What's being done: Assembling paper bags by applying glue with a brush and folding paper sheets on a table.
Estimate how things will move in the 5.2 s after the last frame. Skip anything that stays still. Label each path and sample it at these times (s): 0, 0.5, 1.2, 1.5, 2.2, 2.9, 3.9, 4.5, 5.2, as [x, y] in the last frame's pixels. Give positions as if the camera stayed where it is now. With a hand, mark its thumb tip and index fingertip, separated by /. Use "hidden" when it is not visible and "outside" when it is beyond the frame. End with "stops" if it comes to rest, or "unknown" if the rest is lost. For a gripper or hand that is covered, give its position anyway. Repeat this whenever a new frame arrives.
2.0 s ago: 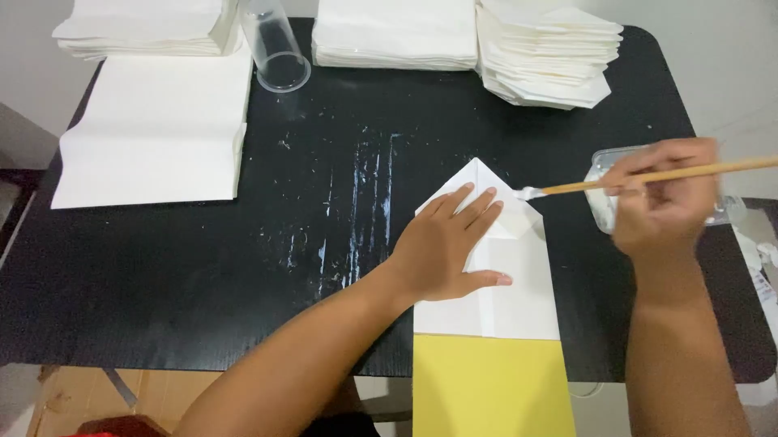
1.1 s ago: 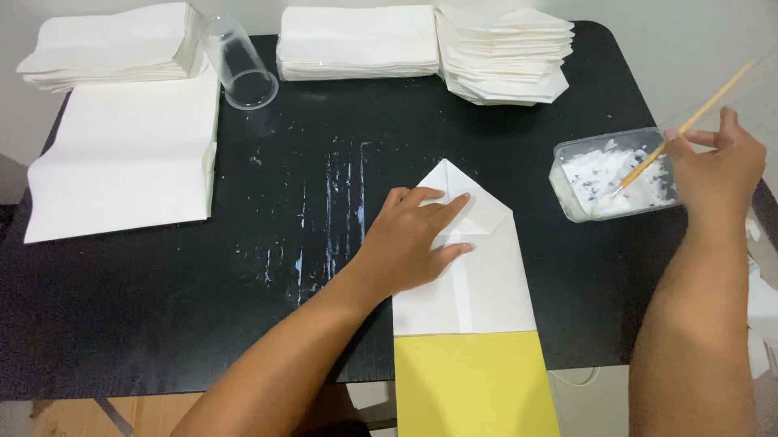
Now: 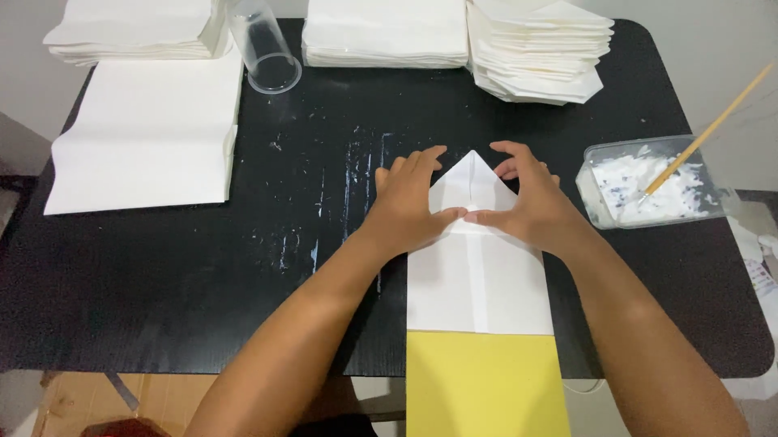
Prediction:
left hand: [458, 213]/[442, 153] [458, 216]/[461, 169] [448, 192]/[450, 169] [469, 228]/[464, 166] [465, 243]/[469, 201] [467, 235]/[465, 210] [457, 232]/[451, 199] [440, 229]/[443, 201] [449, 230]/[447, 201]
right hand: [478, 223]/[496, 150] [475, 222]/[485, 154] [487, 188]/[482, 156] [482, 186]/[475, 160] [488, 209]/[477, 199] [507, 202]/[493, 193] [482, 219]/[481, 202] [480, 217]/[477, 202] [478, 212]/[477, 202]

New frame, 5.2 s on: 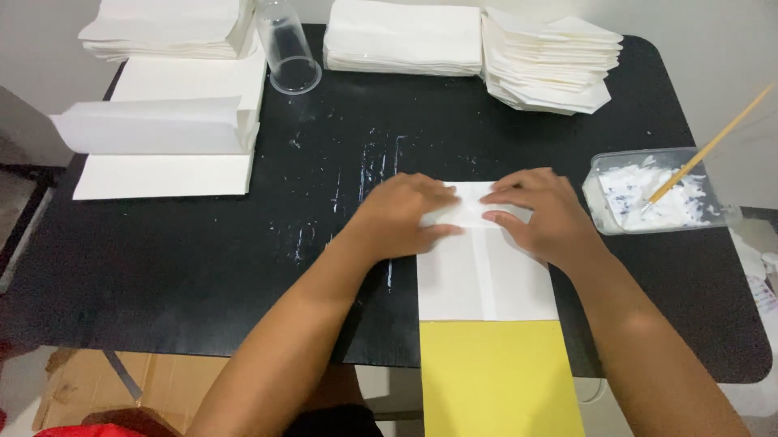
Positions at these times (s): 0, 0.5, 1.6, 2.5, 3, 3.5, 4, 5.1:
white folded paper bag: [484, 252] [487, 254] [483, 278] [497, 272] [664, 125] [598, 126] [598, 132] outside
yellow cardboard template: [491, 335] [497, 338] [485, 366] [475, 365] [523, 128] [470, 133] [467, 137] outside
left hand: [459, 229]/[458, 202] [447, 237]/[450, 210] [452, 221]/[456, 208] [477, 195]/[471, 170] [363, 152]/[392, 119] [384, 147]/[377, 124] [383, 150]/[379, 128] [259, 90]/[250, 77]
right hand: [487, 213]/[486, 204] [488, 224]/[492, 198] [477, 234]/[488, 212] [522, 200]/[516, 207] [761, 141]/[757, 124] [695, 134]/[694, 146] [690, 134]/[691, 154] [706, 52]/[712, 23]

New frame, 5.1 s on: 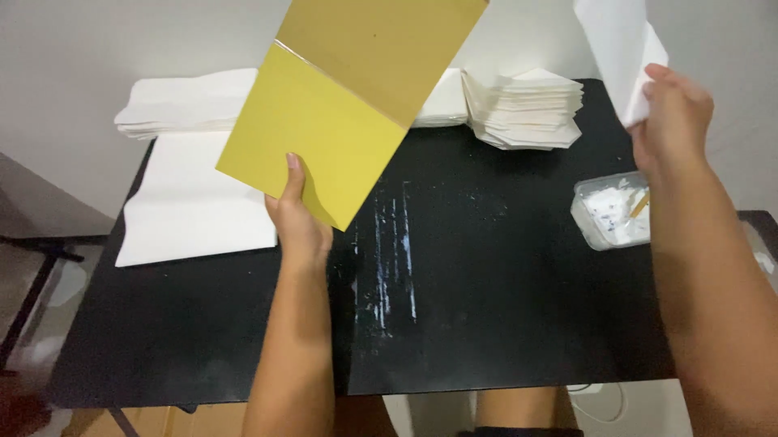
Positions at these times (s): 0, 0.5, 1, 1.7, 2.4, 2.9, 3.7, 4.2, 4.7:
white folded paper bag: [622, 46] [552, 83] [524, 87] [521, 81] stops
yellow cardboard template: [344, 83] [368, 93] [380, 99] [592, 178] [514, 273] [493, 274] [436, 180] stops
white paper sheet: [198, 194] [198, 194] [198, 194] [198, 194] [202, 188] [195, 174] [198, 185] [197, 179] [119, 168]
left hand: [293, 157]/[279, 146] [309, 149]/[303, 146] [317, 155]/[311, 154] [427, 334]/[458, 252] [229, 241]/[237, 221] [202, 191]/[201, 190] [222, 217]/[223, 206] [208, 214]/[216, 200] [77, 189]/[98, 167]
right hand: [648, 91]/[648, 69] [553, 110]/[581, 95] [511, 97]/[535, 84] [614, 229]/[615, 196] [555, 262]/[549, 263] [510, 262]/[535, 271] [244, 135]/[206, 109] [245, 120]/[226, 124] [165, 92]/[166, 109]

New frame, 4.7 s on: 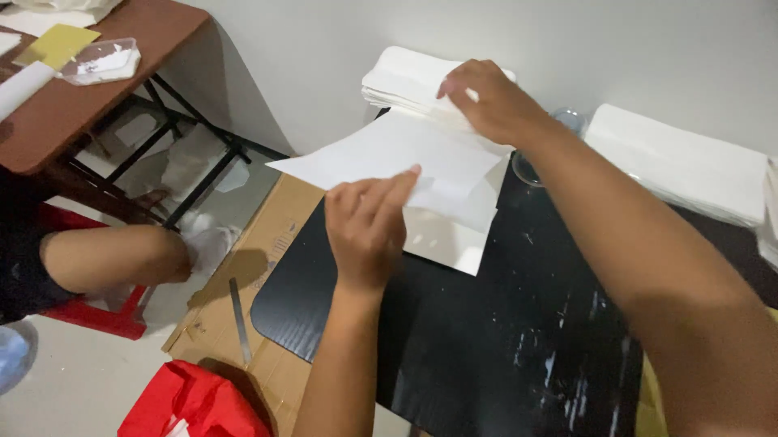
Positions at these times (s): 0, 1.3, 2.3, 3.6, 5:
yellow cardboard template: [650, 395] [650, 395] outside [415, 363] [590, 393]
white paper sheet: [395, 158] [760, 432] [735, 390] [623, 393] [659, 357]
left hand: [387, 187]/[414, 173] [623, 311]/[589, 263] outside outside outside
right hand: [452, 88]/[440, 103] outside outside [712, 393]/[702, 343] [766, 354]/[755, 308]

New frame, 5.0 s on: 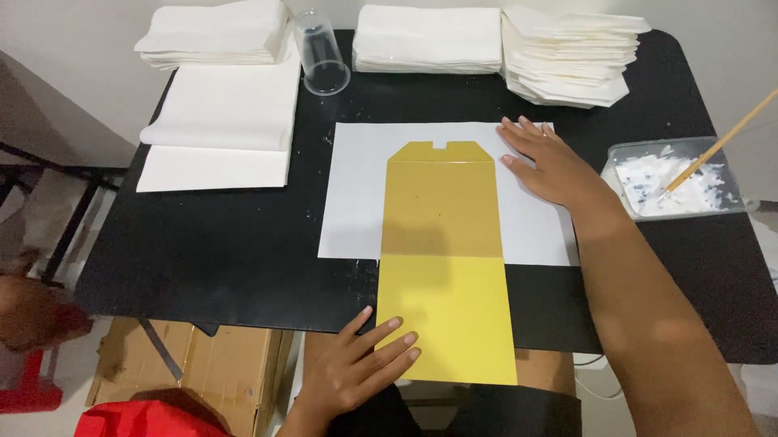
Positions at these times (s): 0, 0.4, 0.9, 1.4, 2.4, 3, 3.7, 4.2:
left hand: [405, 360]/[416, 350] [404, 365]/[415, 354] [403, 365]/[414, 356] [406, 366]/[417, 356] [459, 229]/[452, 162] [457, 228]/[451, 162] [446, 207]/[447, 160] [446, 184]/[449, 138]
right hand: [508, 157]/[498, 127] [509, 159]/[500, 128] [507, 159]/[499, 127] [507, 158]/[499, 127] [512, 156]/[540, 124] [542, 153]/[581, 117] [447, 169]/[437, 124] [456, 164]/[455, 119]

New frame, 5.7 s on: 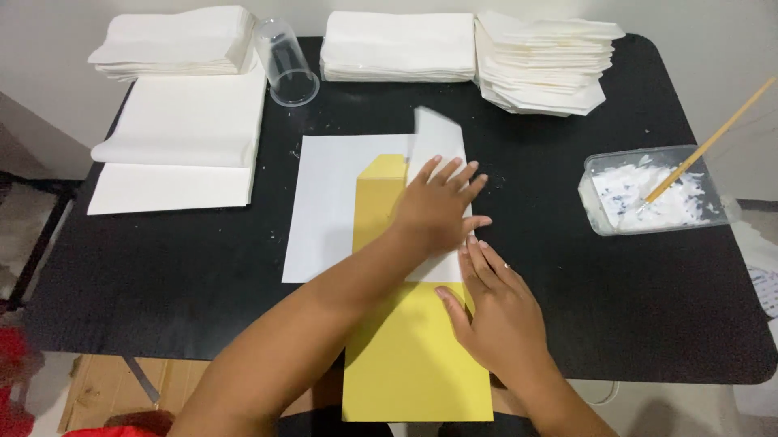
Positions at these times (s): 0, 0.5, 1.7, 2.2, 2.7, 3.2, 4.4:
left hand: [487, 217]/[484, 173] [485, 188]/[483, 145] [284, 363]/[269, 356] [191, 373]/[189, 345] [486, 205]/[484, 167] [474, 212]/[474, 171] [349, 163]/[328, 135]
right hand: [441, 295]/[461, 249] [444, 294]/[461, 250] [449, 288]/[463, 252] [452, 291]/[465, 251] [450, 287]/[462, 247] [464, 289]/[464, 247] [405, 175]/[406, 146]

